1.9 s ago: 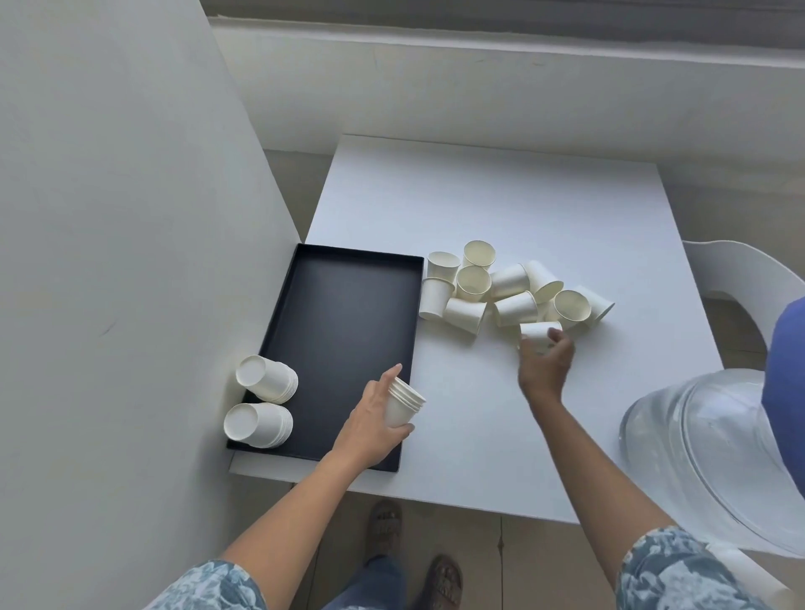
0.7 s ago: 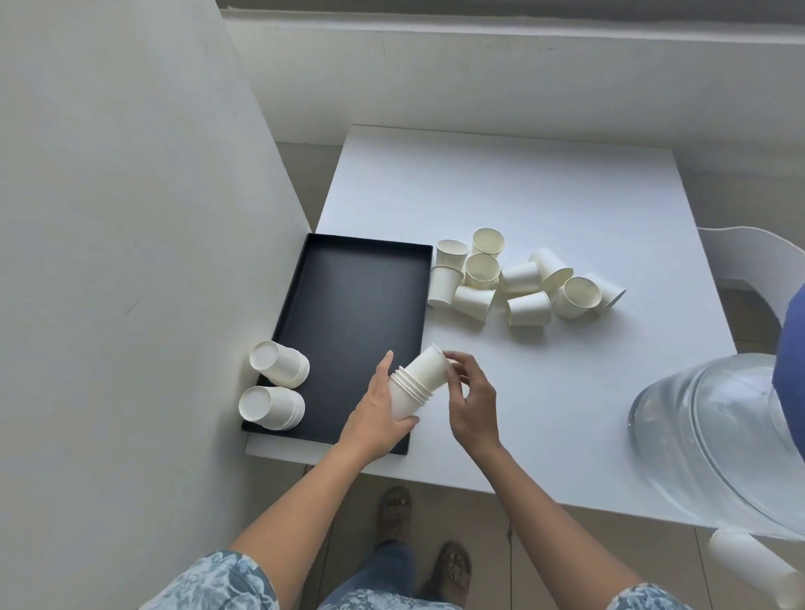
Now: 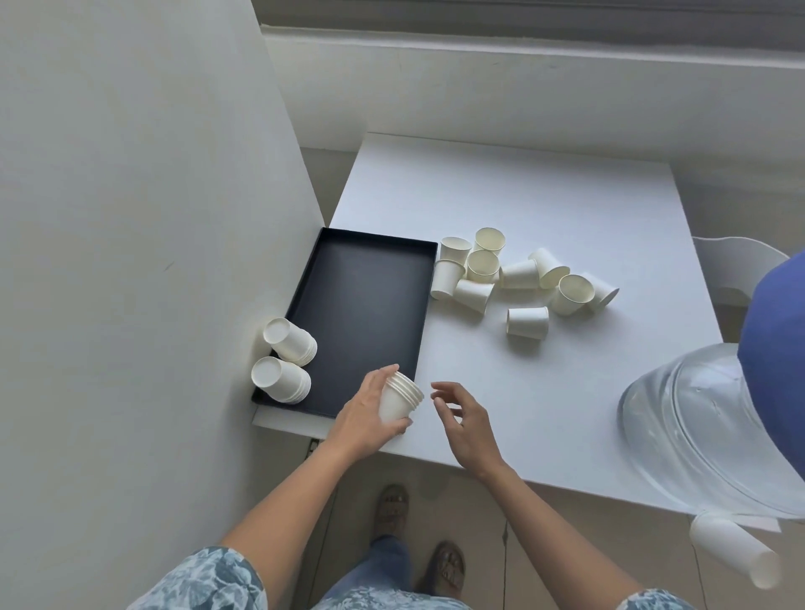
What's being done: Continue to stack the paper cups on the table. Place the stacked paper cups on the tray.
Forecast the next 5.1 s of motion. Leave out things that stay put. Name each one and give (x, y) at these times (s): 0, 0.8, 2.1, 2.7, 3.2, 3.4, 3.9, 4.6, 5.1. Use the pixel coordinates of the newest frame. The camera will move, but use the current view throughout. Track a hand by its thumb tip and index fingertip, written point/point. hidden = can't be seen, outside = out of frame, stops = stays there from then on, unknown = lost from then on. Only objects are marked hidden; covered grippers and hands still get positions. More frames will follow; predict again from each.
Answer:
stack of white paper cups: (399, 397) (263, 378) (263, 369) stops
white paper cup: (527, 322) (527, 322) (527, 322) (523, 323) (433, 347) (421, 352) (406, 361) (406, 362) (429, 358)
white paper cup: (473, 296) (473, 296) (473, 296) (473, 296) (473, 296) (473, 296) (473, 296) (444, 325) (438, 347)
left hand: (410, 420)/(398, 368) (245, 378)/(281, 350) (362, 368)/(365, 326) (385, 367)/(387, 331) (424, 367)/(414, 310) (421, 367)/(410, 313) (412, 373)/(394, 322) (413, 375)/(393, 320) (433, 372)/(430, 313)
right hand: (438, 399)/(432, 388) (453, 423)/(452, 406) (523, 347)/(535, 334) (540, 323)/(530, 316) (449, 344)/(449, 330) (428, 350)/(426, 333) (464, 313)/(468, 307) (460, 325)/(456, 309) (450, 353)/(441, 340)

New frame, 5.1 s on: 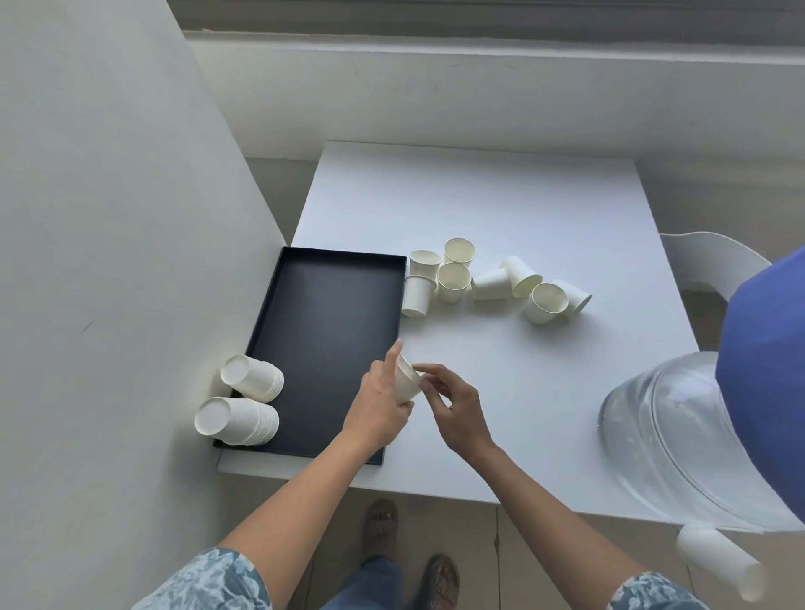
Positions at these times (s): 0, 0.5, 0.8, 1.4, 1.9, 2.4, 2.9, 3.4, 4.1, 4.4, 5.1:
white paper cup: (404, 382) (402, 377) (395, 376) (392, 371) (406, 372) (395, 375) (389, 381) (387, 392) (263, 356) (204, 352) (235, 361)
white paper cup: (546, 303) (546, 303) (545, 299) (446, 337) (413, 362) hidden hidden hidden hidden hidden hidden
white paper cup: (574, 298) (574, 298) (574, 298) (574, 298) (574, 298) (521, 308) (452, 328) (384, 383) hidden hidden hidden
left hand: (407, 402)/(400, 341) (402, 396)/(399, 342) (397, 398)/(387, 338) (396, 391)/(375, 333) (405, 391)/(406, 336) (396, 397)/(392, 342) (391, 402)/(376, 340) (395, 412)/(386, 350) (241, 362)/(280, 333) (219, 366)/(256, 349) (220, 361)/(254, 346)
right hand: (423, 382)/(412, 371) (503, 340)/(507, 323) (528, 332)/(527, 319) (467, 337)/(460, 323) (432, 363)/(421, 350) (513, 322)/(520, 310) (473, 343)/(469, 325) (406, 382)/(389, 372) (413, 396)/(417, 376) (410, 401)/(415, 380) (412, 403)/(419, 383)

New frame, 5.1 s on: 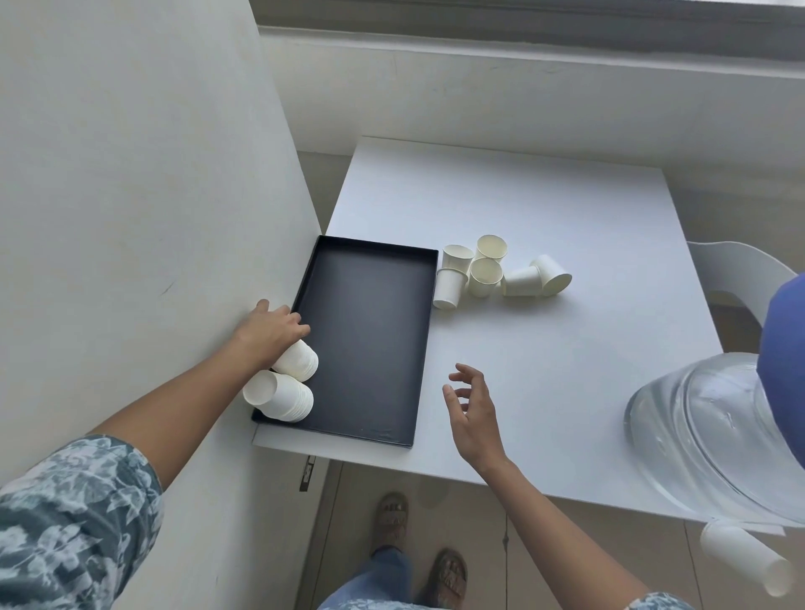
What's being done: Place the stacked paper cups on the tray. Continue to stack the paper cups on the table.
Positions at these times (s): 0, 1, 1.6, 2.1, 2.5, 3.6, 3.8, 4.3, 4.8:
white paper cup: (551, 274) (551, 274) (547, 265) (558, 284) (500, 312) (421, 353) (414, 353) (420, 348) (430, 352)
white paper cup: (521, 282) (521, 282) (521, 282) (521, 282) (521, 282) (521, 282) (517, 283) (491, 285) (434, 335)
left hand: (266, 338)/(297, 327) (383, 357)/(386, 342) (435, 354)/(439, 349) (434, 359)/(439, 355) (460, 354)/(452, 323) (433, 370)/(407, 330) (428, 369)/(402, 329) (429, 368)/(406, 326) (441, 373)/(420, 317)
right hand: (449, 387)/(455, 369) (493, 348)/(500, 334) (545, 278)/(551, 268) (559, 288)/(561, 281) (524, 311)/(512, 300) (528, 274)/(561, 275) (525, 285)/(549, 280) (514, 295)/(516, 278) (448, 342)/(437, 334)

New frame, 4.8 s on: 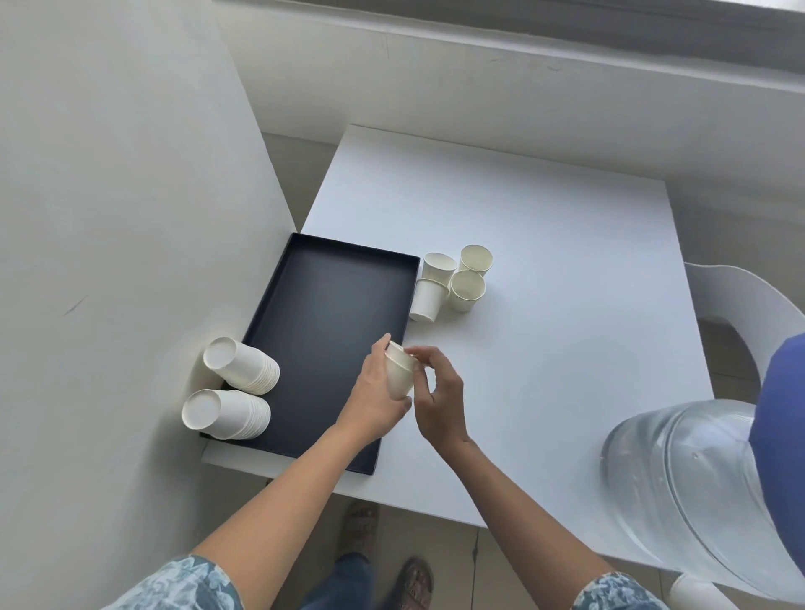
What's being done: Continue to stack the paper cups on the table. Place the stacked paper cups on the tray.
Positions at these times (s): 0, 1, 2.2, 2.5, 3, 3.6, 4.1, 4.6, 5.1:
white paper cup: (398, 374) (375, 379) (366, 366) (362, 371) (373, 380) (366, 406) (258, 418) (193, 415) (197, 406)
white paper cup: (474, 259) (474, 259) (472, 260) (476, 264) (437, 308) (374, 388) hidden hidden hidden
left hand: (408, 397)/(389, 335) (388, 400)/(364, 342) (374, 389)/(356, 335) (372, 396)/(349, 340) (385, 405)/(356, 346) (381, 431)/(365, 364) (250, 459)/(275, 392) (162, 420)/(216, 381) (171, 413)/(220, 361)
right hand: (417, 366)/(404, 357) (471, 314)/(455, 308) (472, 291)/(467, 276) (482, 297)/(469, 286) (459, 317)/(449, 295) (394, 392)/(373, 379) (378, 418)/(363, 415) (383, 423)/(368, 419) (396, 427)/(377, 421)

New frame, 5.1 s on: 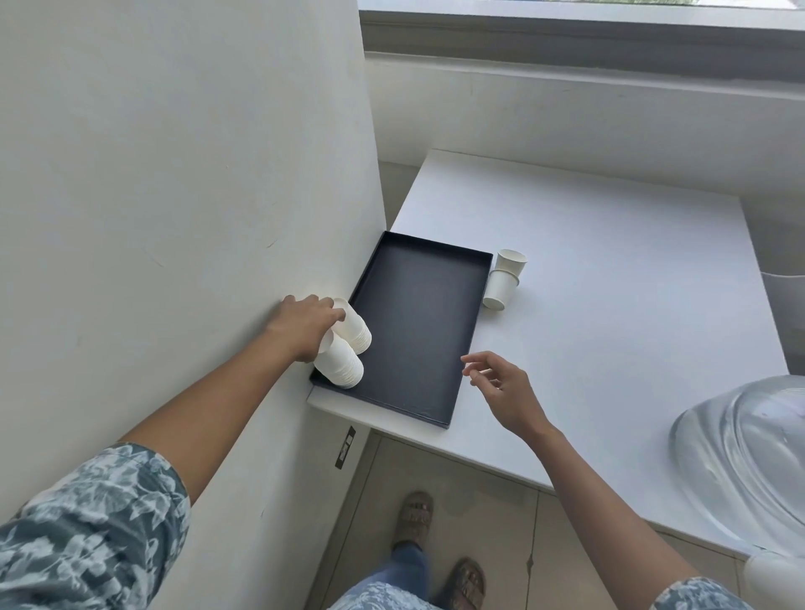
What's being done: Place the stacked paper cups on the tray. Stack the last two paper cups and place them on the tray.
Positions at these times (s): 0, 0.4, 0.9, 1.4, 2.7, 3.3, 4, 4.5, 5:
white paper cup: (499, 289) (499, 289) (499, 289) (492, 298) (449, 317) (451, 333) (456, 336) (418, 315) (336, 301)
white paper cup: (509, 263) (509, 263) (509, 263) (509, 263) hidden (529, 318) (463, 323) hidden hidden
left hand: (305, 345)/(339, 313) (388, 345)/(399, 309) (441, 323)/(441, 306) (454, 324)/(453, 313) (459, 298)/(426, 298) (465, 322)/(430, 307) (478, 344)/(447, 299) (431, 328)/(417, 287) (323, 290)/(354, 286)
right hand: (476, 375)/(462, 366) (470, 361)/(459, 355) (481, 309)/(492, 285) (490, 313)/(500, 279) (525, 277)/(550, 250) (525, 299)/(528, 290) (472, 321)/(459, 318) (472, 343)/(473, 328) (506, 356)/(515, 340)

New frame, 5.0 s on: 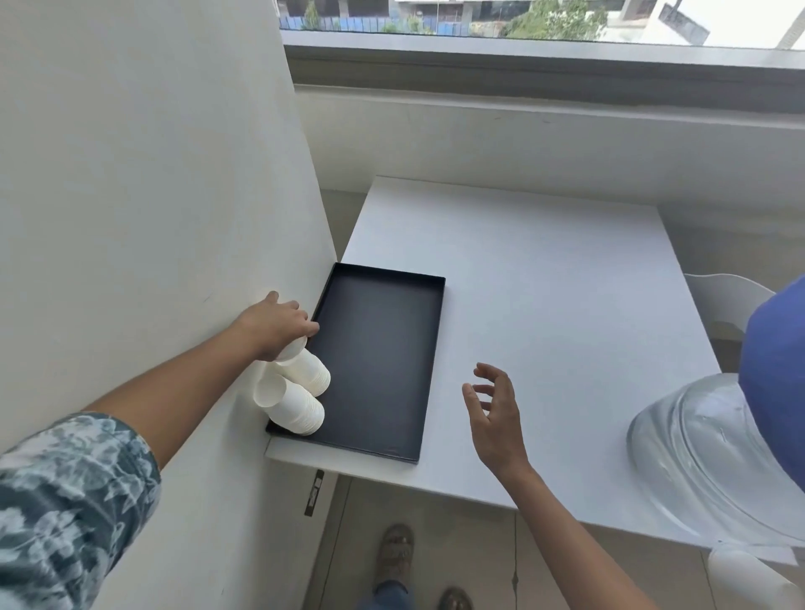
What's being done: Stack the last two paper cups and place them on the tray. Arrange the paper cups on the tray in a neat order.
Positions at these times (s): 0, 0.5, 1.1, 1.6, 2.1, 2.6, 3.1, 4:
white paper cup: (289, 345) (295, 350) (296, 354) (300, 363) (287, 359) stops
white paper cup: (751, 580) (751, 580) (751, 580) (751, 580) (751, 580) (751, 580) (741, 574) (650, 527)
left hand: (273, 335)/(307, 327) (283, 344)/(310, 335) (282, 359)/(298, 339) (313, 364)/(298, 339) (375, 360)/(364, 336) (490, 423)/(474, 402) (528, 454)/(513, 435) (552, 479)/(552, 455)
right hand: (468, 386)/(475, 369) (483, 394)/(491, 376) (488, 405)/(494, 386) (501, 417)/(505, 399) (536, 442)/(539, 425) (678, 544)/(695, 528) (733, 574)/(791, 589) (658, 546)/(705, 546)

